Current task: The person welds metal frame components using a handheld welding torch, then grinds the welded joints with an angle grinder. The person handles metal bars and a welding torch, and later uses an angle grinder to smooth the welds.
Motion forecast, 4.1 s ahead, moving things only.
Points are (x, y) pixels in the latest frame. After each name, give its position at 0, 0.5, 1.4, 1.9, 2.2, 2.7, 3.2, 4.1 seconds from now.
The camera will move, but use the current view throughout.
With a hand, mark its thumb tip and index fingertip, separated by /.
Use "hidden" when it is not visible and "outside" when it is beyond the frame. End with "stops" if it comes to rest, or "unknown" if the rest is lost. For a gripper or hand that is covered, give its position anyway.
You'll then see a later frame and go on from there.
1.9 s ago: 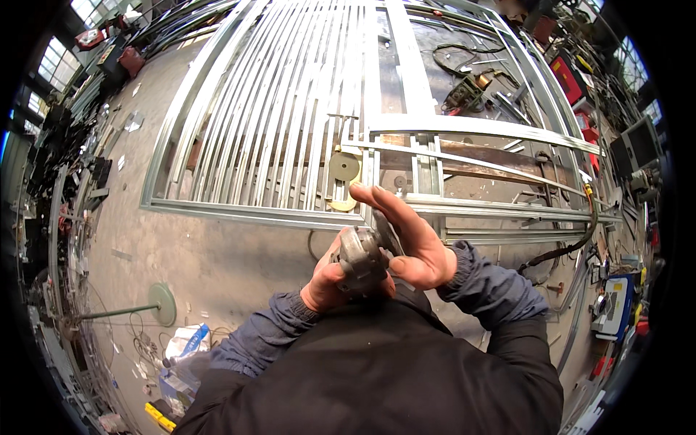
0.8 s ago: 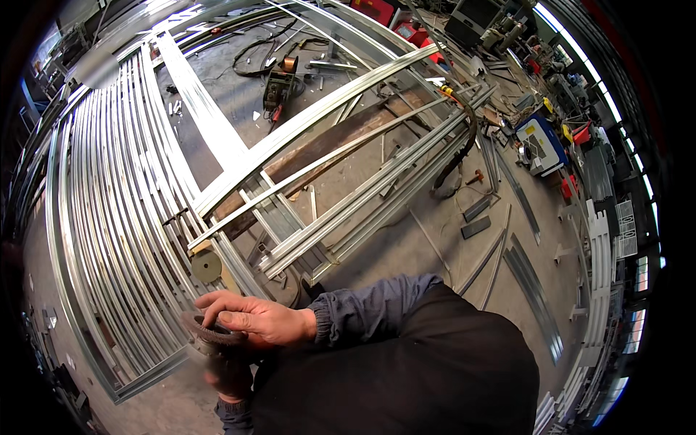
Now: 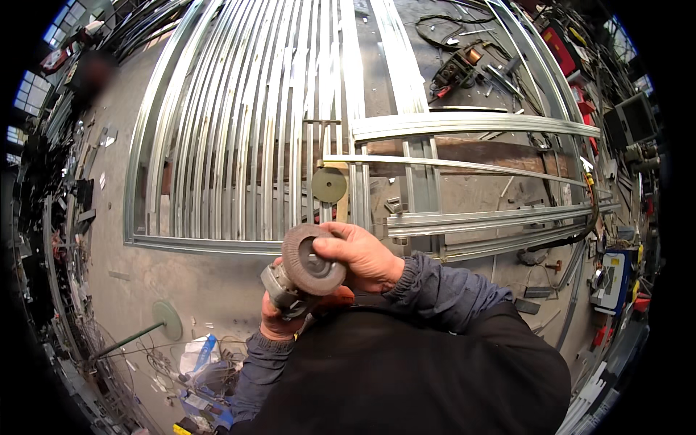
orange angle grinder: (304, 296) (264, 318) (268, 314) (312, 294) (361, 312) (457, 331) (538, 334) (579, 299)
brown flap disc: (314, 260) (325, 203) (299, 212) (299, 212) (299, 212) (299, 212) hidden hidden
green cutting disc: (328, 185) (328, 185) (331, 180) (275, 277) (361, 316) (522, 347) (559, 310) (605, 291)
left hand: (272, 298)/(293, 263) (227, 338)/(243, 290) (226, 330)/(249, 287) (274, 268)/(310, 262) (344, 275)/(370, 273) (476, 319)/(484, 304) (549, 317)/(550, 313) (590, 285)/(590, 289)
right hand: (317, 238)/(300, 232) (324, 193)/(336, 189) (327, 194)/(335, 183) (311, 282)/(304, 270) (368, 329)/(367, 321) (488, 356)/(506, 348) (572, 326)/(571, 319) (613, 292)/(615, 289)

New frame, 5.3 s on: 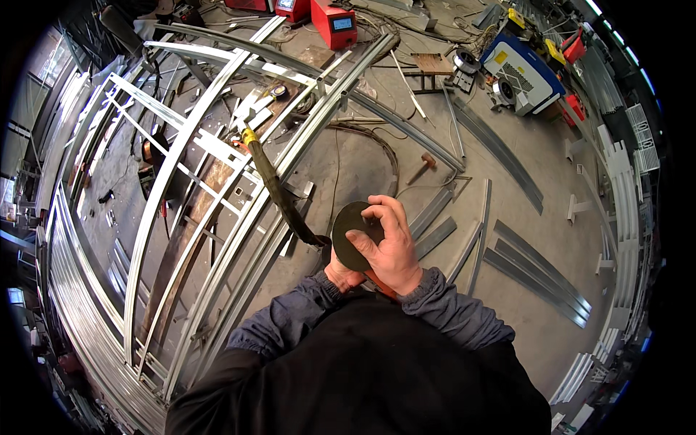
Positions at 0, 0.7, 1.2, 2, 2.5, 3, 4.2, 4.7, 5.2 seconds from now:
orange angle grinder: (372, 274) (370, 232) (381, 224) (379, 227) (379, 227) (381, 225) (383, 212) (404, 197) (455, 198)
green cutting disc: (357, 235) (350, 190) (359, 184) (352, 187) (352, 190) (356, 190) (367, 170) (405, 157) (476, 187)
small metal lock nut: hidden (367, 165) (381, 161) (368, 167) (351, 178) (354, 177) (370, 169) hidden hidden
left hand: (356, 226)/(370, 218) (353, 190)/(367, 185) (364, 187)/(378, 181) (362, 192)/(373, 186) (357, 187)/(373, 184) (357, 188)/(373, 184) (350, 172)/(378, 170) (385, 185)/(401, 170) (442, 200)/(435, 175)
right hand: (349, 234)/(367, 212) (362, 173)/(360, 159) (375, 167)/(375, 154) (367, 176)/(368, 157) (355, 187)/(355, 174) (360, 174)/(367, 170) (398, 155)/(394, 160) (420, 216)/(422, 159) (480, 208)/(478, 162)

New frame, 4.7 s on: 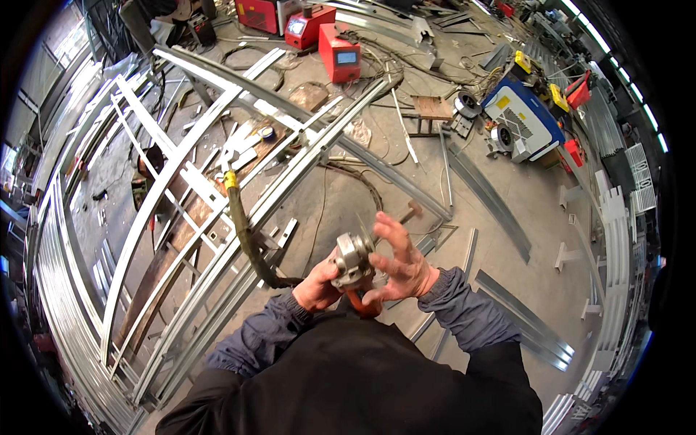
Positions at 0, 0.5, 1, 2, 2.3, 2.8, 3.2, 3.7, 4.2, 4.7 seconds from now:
orange angle grinder: (357, 277) (394, 299) (390, 235) (484, 186) (423, 219) (391, 183) (382, 146) (372, 108) stops
green cutting disc: (364, 237) (422, 288) (393, 192) (504, 152) (438, 178) (402, 140) (399, 104) (382, 84) (378, 86) (375, 89)
small metal lock nut: hidden hidden hidden (506, 150) (437, 176) (402, 138) hidden hidden hidden hidden
left hand: (336, 268)/(362, 246) (381, 299)/(389, 262) (393, 228)/(373, 215) (456, 247)/(474, 200) (396, 281)/(417, 233) (355, 230)/(378, 185) (320, 188)/(310, 168) (288, 198)/(280, 184) (283, 203)/(274, 192) (278, 205)/(270, 194)
right hand: (365, 301)/(368, 258) (415, 314)/(417, 277) (394, 251)/(376, 232) (492, 185)/(474, 167) (429, 213)/(414, 211) (398, 174)/(387, 176) (388, 126)/(377, 134) (372, 95)/(368, 101) (368, 95)/(368, 102) (366, 101)/(368, 108)

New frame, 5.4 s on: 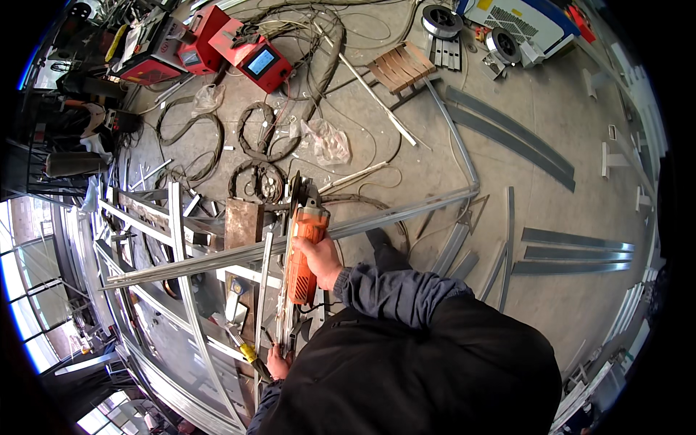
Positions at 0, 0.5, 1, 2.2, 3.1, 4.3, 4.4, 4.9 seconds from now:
orange angle grinder: (307, 244) (304, 240) (299, 240) (301, 245) (310, 254) (305, 245) (305, 252) (285, 259)
green cutting disc: (295, 194) (293, 190) (286, 192) (286, 198) (298, 209) (286, 197) (286, 202) (267, 217)
left hand: (291, 351)/(279, 344) (289, 353)/(278, 344) (289, 351)/(279, 340) (289, 354)/(277, 344) (296, 303)/(271, 281) (288, 291)/(275, 272) (274, 297)/(266, 279) (299, 308)/(270, 278)
right hand: (295, 239)/(302, 230) (293, 237)/(299, 227) (287, 236)/(294, 227) (288, 242)/(296, 233) (298, 250)/(303, 239) (295, 240)/(296, 230) (292, 248)/(296, 236) (273, 267)/(284, 253)

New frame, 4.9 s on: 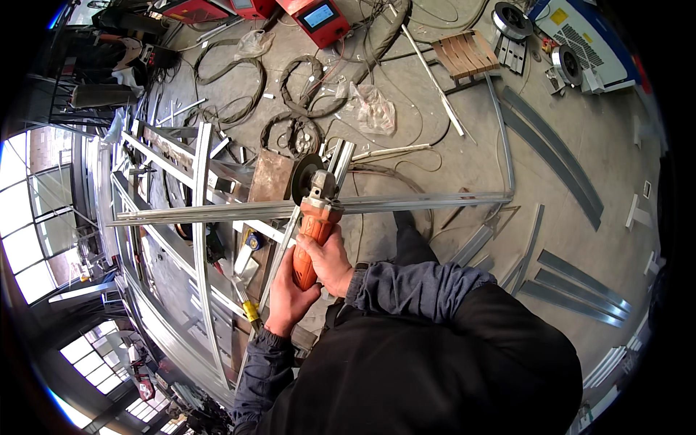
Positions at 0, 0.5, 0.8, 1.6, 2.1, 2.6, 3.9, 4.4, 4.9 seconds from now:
orange angle grinder: (315, 228) (329, 219) (331, 209) (329, 203) (327, 200) (327, 200) (335, 204) (328, 233) (342, 232)
green cutting disc: (306, 179) (328, 172) (331, 163) (332, 154) (331, 153) (333, 153) (339, 157) (316, 187) (334, 186)
left hand: (320, 284)/(295, 245) (317, 275)/(303, 235) (319, 268)/(306, 226) (320, 262)/(307, 217) (320, 259)/(308, 215) (317, 260)/(306, 217) (320, 263)/(308, 218) (330, 288)/(307, 251) (342, 286)/(319, 248)
right hand: (301, 235)/(315, 221) (313, 226)/(325, 201) (313, 217)/(327, 200) (310, 208)/(327, 197) (309, 206)/(329, 197) (308, 206)/(330, 197) (316, 211)/(333, 195) (309, 248)/(314, 220) (325, 250)/(333, 222)

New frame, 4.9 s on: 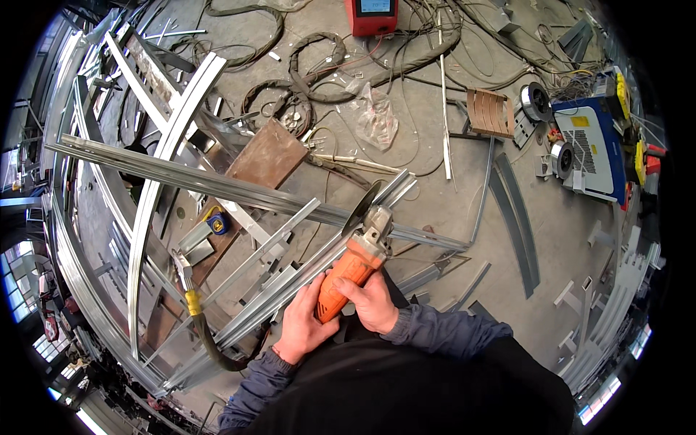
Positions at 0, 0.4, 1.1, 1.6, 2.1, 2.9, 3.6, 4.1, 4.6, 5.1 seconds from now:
orange angle grinder: (356, 263) (366, 245) (371, 235) (373, 235) (369, 238) (359, 254) (373, 235) (377, 234) (381, 303) (273, 391)
green cutting disc: (361, 208) (381, 192) (390, 183) (393, 181) (389, 185) (371, 199) (391, 179) (394, 180) (401, 261) (265, 376)
left hand: (336, 318)/(322, 272) (335, 306)/(328, 253) (339, 298)/(335, 242) (340, 296)/(337, 240) (337, 300)/(335, 245) (335, 316)/(320, 266) (354, 298)/(338, 249) (356, 298)/(343, 248) (330, 357)/(368, 345) (274, 421)/(246, 400)
right hand: (338, 282)/(345, 247) (349, 260)/(354, 234) (360, 247)/(364, 220) (366, 247)/(368, 220) (360, 251)/(367, 218) (353, 270)/(352, 234) (370, 244)/(366, 214) (370, 243)/(366, 218) (376, 309)/(372, 278) (269, 397)/(261, 380)

